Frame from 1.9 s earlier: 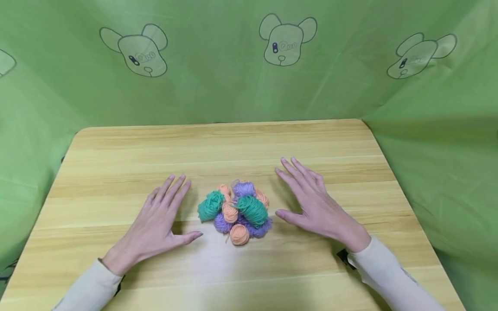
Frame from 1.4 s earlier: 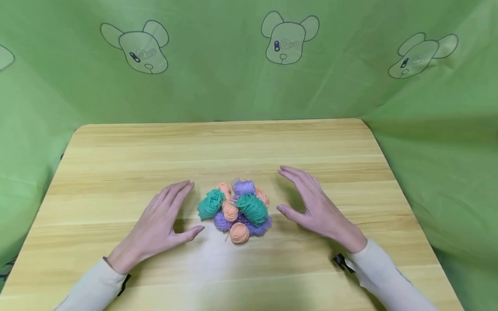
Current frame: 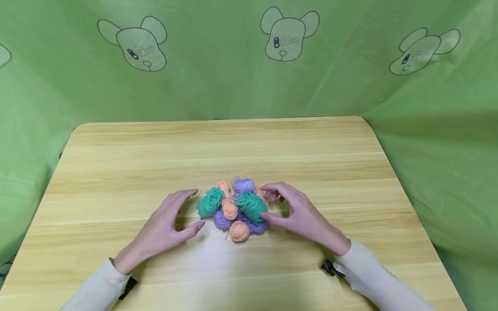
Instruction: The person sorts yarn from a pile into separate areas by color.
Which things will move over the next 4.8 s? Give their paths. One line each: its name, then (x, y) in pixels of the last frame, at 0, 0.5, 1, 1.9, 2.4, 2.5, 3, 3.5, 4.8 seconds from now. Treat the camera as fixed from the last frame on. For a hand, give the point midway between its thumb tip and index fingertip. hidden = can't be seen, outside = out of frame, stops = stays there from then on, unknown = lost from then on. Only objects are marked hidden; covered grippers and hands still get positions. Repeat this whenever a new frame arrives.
thick teal yarn skein: (252, 206) (252, 206) (252, 206) (252, 205) (253, 205) (253, 205) (252, 205) (255, 205) (282, 186)
left hand: (213, 206) (214, 207) (215, 207) (224, 219) (229, 221) (229, 219) (235, 216) (230, 221) (232, 222)
right hand: (274, 202) (271, 205) (269, 206) (270, 206) (273, 207) (273, 207) (272, 206) (275, 206) (301, 188)

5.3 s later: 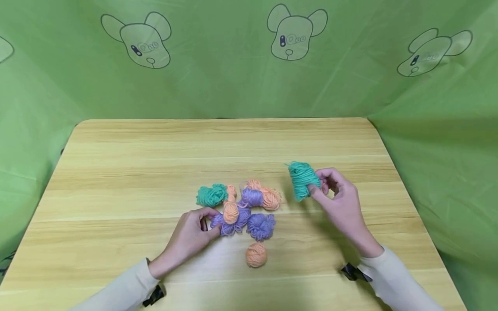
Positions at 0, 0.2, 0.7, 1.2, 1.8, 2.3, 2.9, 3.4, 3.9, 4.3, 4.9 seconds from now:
thick teal yarn skein: (303, 180) (313, 178) (334, 180) (350, 185) (360, 191) (357, 197) (359, 198) (353, 198) stops
right hand: (322, 183) (330, 180) (351, 181) (365, 186) (376, 192) (375, 197) (378, 193) (376, 188) (365, 181) (338, 172) (312, 168)

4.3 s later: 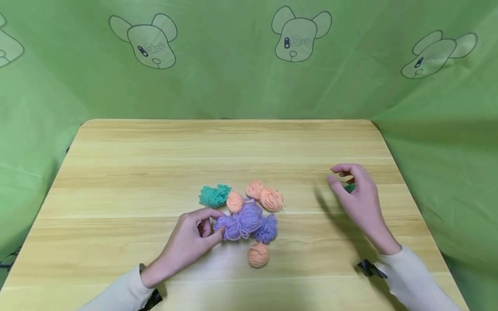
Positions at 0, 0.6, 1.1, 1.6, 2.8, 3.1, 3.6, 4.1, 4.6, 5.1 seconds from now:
frayed teal yarn skein: (215, 195) (215, 195) (215, 195) (215, 195) (215, 195) (215, 195) (215, 195) (196, 230) (195, 237) (196, 236)
large purple yarn skein: (240, 222) (236, 214) (217, 196) (195, 187) (154, 184) (144, 186) (137, 192) (133, 197) stops
left hand: (239, 225) (235, 216) (216, 203) (195, 196) (156, 194) (147, 197) (141, 202) (137, 206) (136, 208) (133, 205)
right hand: (341, 173) (315, 169) (294, 169) (265, 184) (229, 219) (220, 227) (215, 232) (217, 230) (220, 231) (222, 230)

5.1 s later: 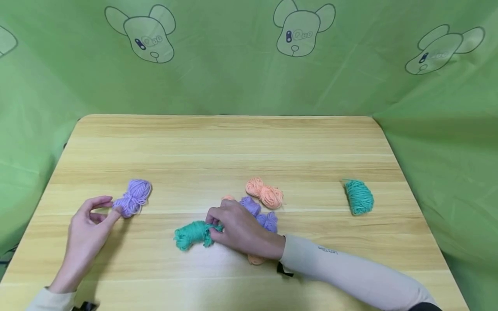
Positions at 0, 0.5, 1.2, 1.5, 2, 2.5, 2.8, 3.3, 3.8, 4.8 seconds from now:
frayed teal yarn skein: (195, 234) (195, 228) (219, 200) (238, 189) (274, 177) (304, 176) (317, 180) (335, 187) (340, 191) (340, 194)
left hand: (131, 203) (139, 197) (192, 195) (204, 196) (229, 200) (245, 204) (251, 203) (256, 205) (259, 205) (255, 209)
right hand: (222, 227) (224, 222) (251, 202) (268, 193) (300, 185) (330, 187) (342, 191) (357, 200) (362, 204) (363, 206)

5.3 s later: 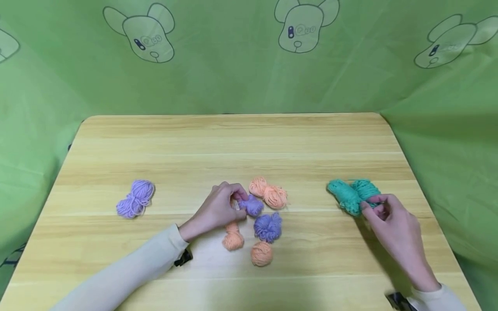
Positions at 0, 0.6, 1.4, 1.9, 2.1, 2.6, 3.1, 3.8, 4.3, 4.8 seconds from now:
small purple yarn roll: (251, 206) (247, 199) (217, 187) (196, 188) (191, 189) (173, 196) (159, 204) (153, 209) stops
left hand: (258, 208) (253, 202) (223, 192) (204, 192) (198, 196) (182, 200) (169, 209) (161, 216) (163, 214) (167, 209)
right hand: (376, 202) (377, 197) (358, 186) (331, 179) (317, 180) (289, 188) (281, 194) (282, 195) (282, 194) (279, 191)

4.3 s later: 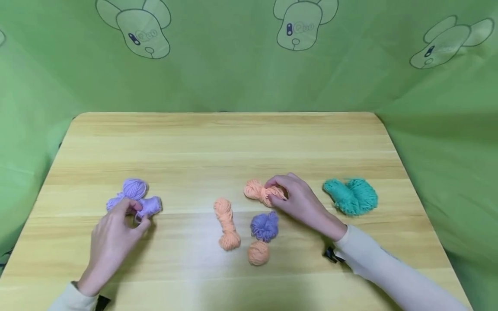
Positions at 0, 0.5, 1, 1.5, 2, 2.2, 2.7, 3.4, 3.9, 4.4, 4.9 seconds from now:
fluffy purple yarn bundle: (265, 226) (265, 226) (265, 226) (265, 226) (265, 226) (265, 226) (265, 226) (264, 226) (264, 227) (262, 225) (258, 211)
plump peach yarn skein: (263, 193) (260, 192) (258, 184) (256, 173) (252, 165) (252, 162) (249, 158) (246, 155) stops
left hand: (159, 214) (163, 209) (203, 210) (228, 210) (249, 212) (254, 213) (266, 214) (273, 227) (271, 225) (271, 222) (265, 208)
right hand: (279, 192) (277, 190) (274, 182) (271, 173) (267, 164) (266, 161) (264, 156) (261, 153) (262, 153) (268, 153) (273, 156)

